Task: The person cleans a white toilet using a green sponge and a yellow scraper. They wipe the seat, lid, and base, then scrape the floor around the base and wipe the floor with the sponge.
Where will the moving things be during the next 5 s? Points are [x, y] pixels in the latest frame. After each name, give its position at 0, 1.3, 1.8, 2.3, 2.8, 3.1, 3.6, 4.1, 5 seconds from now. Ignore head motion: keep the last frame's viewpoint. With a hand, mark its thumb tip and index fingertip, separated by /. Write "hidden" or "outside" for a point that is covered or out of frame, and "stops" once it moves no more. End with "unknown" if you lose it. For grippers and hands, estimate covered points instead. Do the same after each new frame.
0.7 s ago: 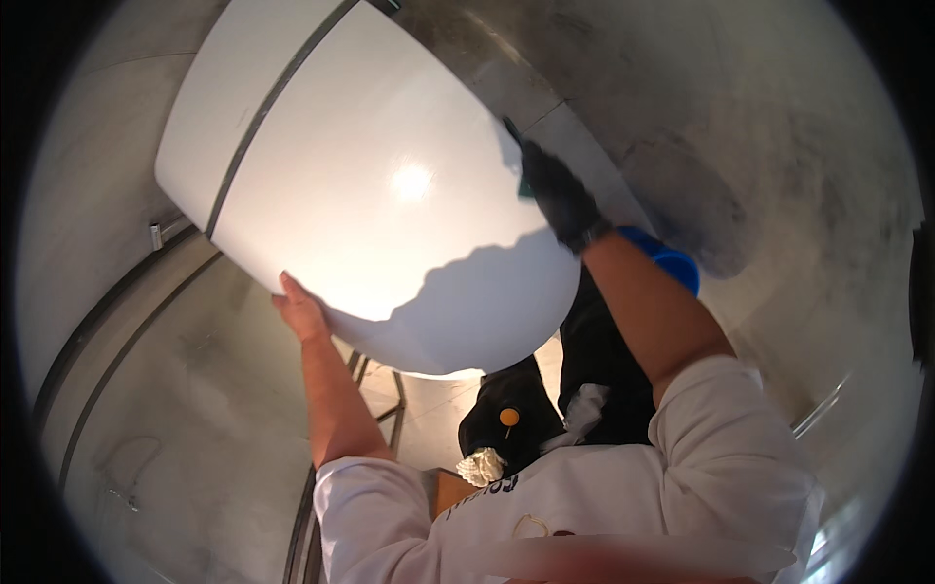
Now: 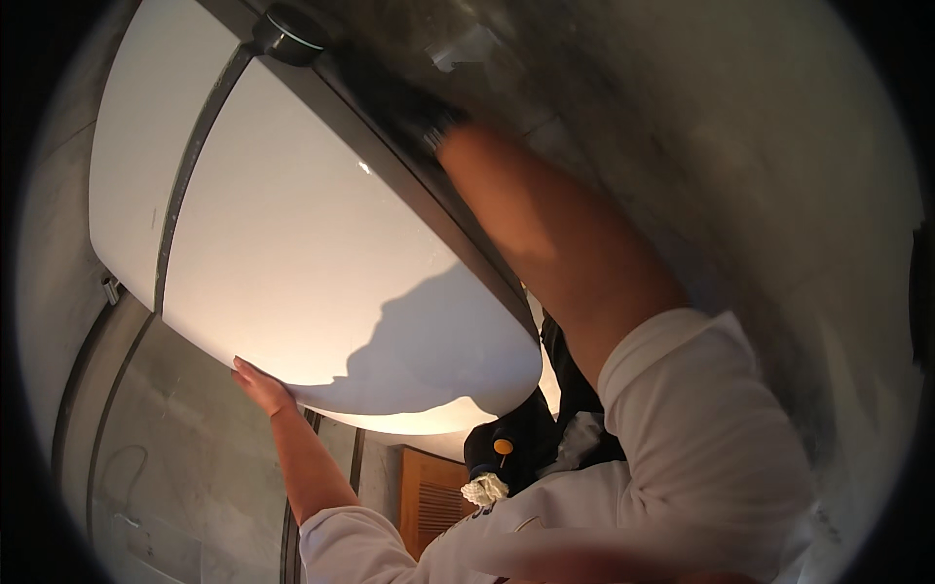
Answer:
green sponge: [339, 66] hidden hidden hidden hidden hidden [483, 161] [553, 180] hidden
left hand: [232, 360]/[240, 355] [248, 384]/[255, 372] unknown
right hand: [355, 100]/[343, 68] [423, 89]/[413, 79] outside outside outside outside [474, 149]/[479, 164] [562, 194]/[552, 174] [561, 300]/[563, 288]

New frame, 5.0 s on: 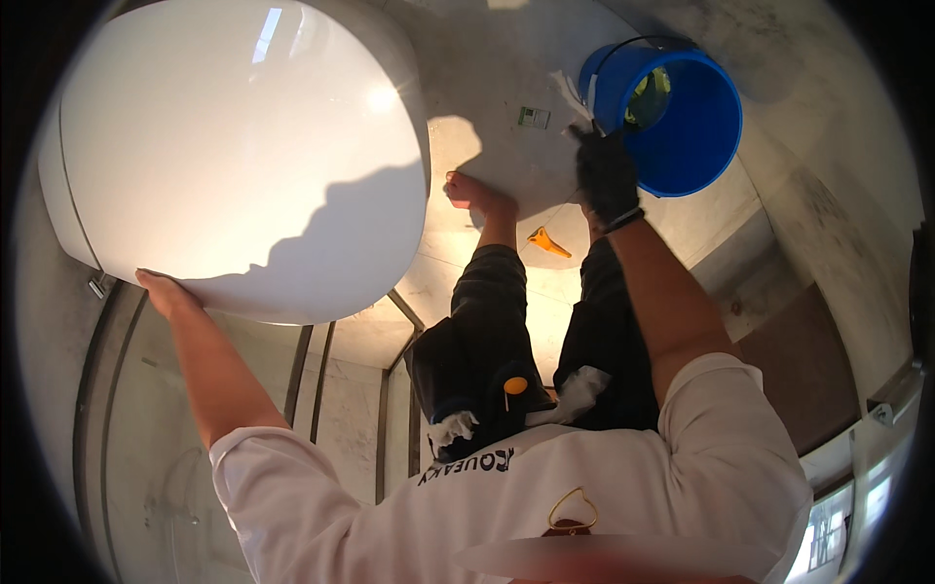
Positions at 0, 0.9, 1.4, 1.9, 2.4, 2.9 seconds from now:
yellow scraper: [548, 242] [547, 240] [520, 152] [534, 53] hidden hidden
left hand: [139, 269]/[160, 263] [137, 251]/[146, 235] [134, 266]/[147, 246] [161, 246]/[180, 256] [177, 259]/[191, 267] [178, 280]/[195, 284]
right hand: [589, 150]/[586, 134] [595, 181]/[612, 159] [510, 164]/[513, 159] [580, 11]/outside outside unknown

